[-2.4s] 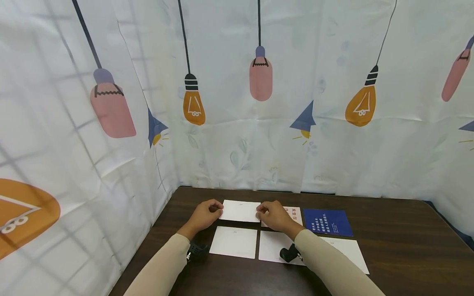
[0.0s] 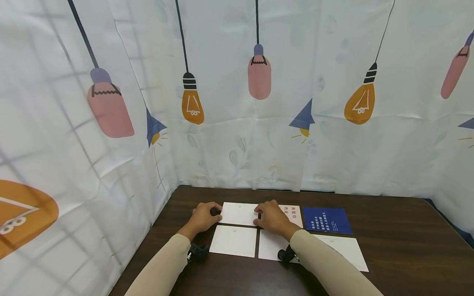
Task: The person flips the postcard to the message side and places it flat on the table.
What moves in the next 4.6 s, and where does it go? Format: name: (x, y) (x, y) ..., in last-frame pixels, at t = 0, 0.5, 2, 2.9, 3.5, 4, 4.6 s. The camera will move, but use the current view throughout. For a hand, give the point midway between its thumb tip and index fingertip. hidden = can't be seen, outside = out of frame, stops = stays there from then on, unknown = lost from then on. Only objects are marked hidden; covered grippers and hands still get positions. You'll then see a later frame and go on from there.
left hand: (214, 215) (216, 211) (240, 215) (249, 214) (255, 212) stops
right hand: (247, 219) (254, 216) (277, 215) (288, 216) stops

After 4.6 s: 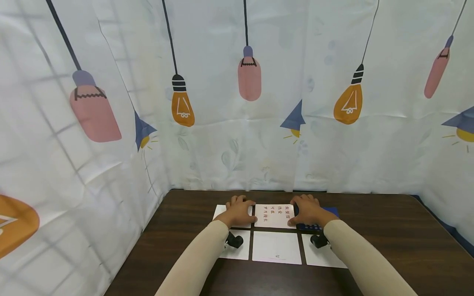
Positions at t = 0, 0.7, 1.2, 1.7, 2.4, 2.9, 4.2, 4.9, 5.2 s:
right hand: (283, 216) (284, 213) (287, 209) (289, 209) (290, 215) (291, 216) (290, 218) stops

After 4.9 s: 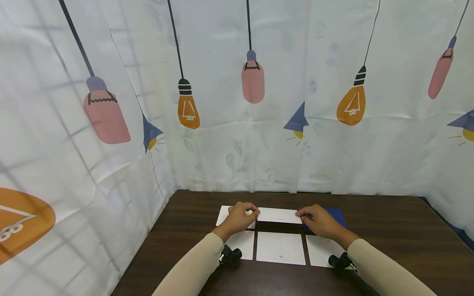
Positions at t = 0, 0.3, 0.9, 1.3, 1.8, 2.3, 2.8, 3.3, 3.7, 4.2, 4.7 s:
left hand: (252, 215) (252, 217) (253, 221) (253, 223) (253, 224) (253, 224) (256, 222) (265, 223) (272, 223) (278, 222) (283, 221)
right hand: (293, 220) (292, 220) (290, 224) (290, 225) (290, 226) (290, 226) (293, 223) (301, 222) (307, 221) (314, 221) (322, 220)

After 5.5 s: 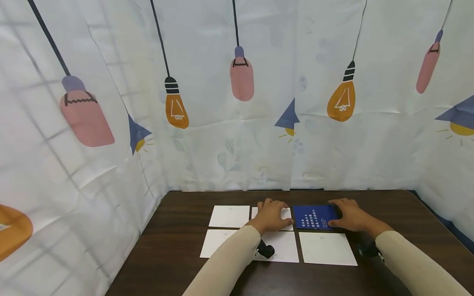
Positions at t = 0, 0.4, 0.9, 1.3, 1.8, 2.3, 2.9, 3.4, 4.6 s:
right hand: (324, 216) (326, 217) (326, 217) (326, 217) (325, 215) (329, 210) (334, 211) (338, 218) (335, 219)

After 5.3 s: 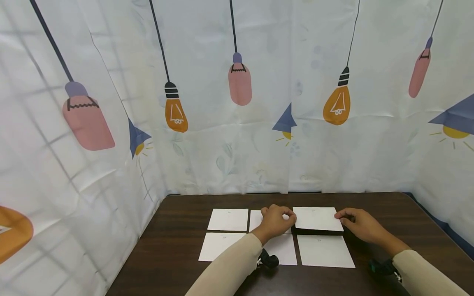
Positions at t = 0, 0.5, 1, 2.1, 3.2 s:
left hand: (291, 220) (291, 224) (291, 226) (291, 226) (277, 216)

